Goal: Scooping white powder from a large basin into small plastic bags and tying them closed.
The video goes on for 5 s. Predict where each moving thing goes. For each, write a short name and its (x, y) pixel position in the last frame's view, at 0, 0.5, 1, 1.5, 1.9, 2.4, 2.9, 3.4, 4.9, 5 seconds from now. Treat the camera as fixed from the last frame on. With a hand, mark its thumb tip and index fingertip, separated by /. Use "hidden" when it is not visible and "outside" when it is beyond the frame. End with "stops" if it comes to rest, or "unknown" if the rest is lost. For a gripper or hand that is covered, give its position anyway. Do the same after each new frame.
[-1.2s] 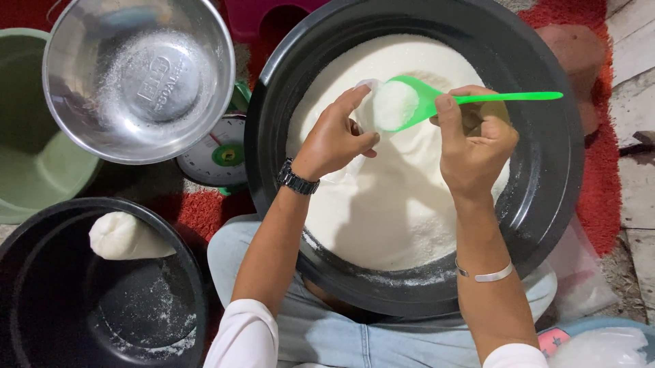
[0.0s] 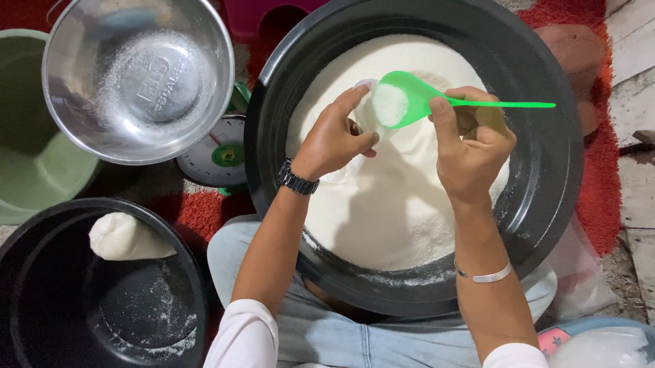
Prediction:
right hand: (435, 99)/(448, 94) (427, 105)/(439, 98) (469, 85)/(478, 83) (439, 103)/(440, 105) (487, 81)/(488, 84) (479, 87)/(482, 84) (458, 88)/(458, 93) (452, 90)/(455, 93) (440, 97)/(450, 96) (439, 97)/(450, 95)

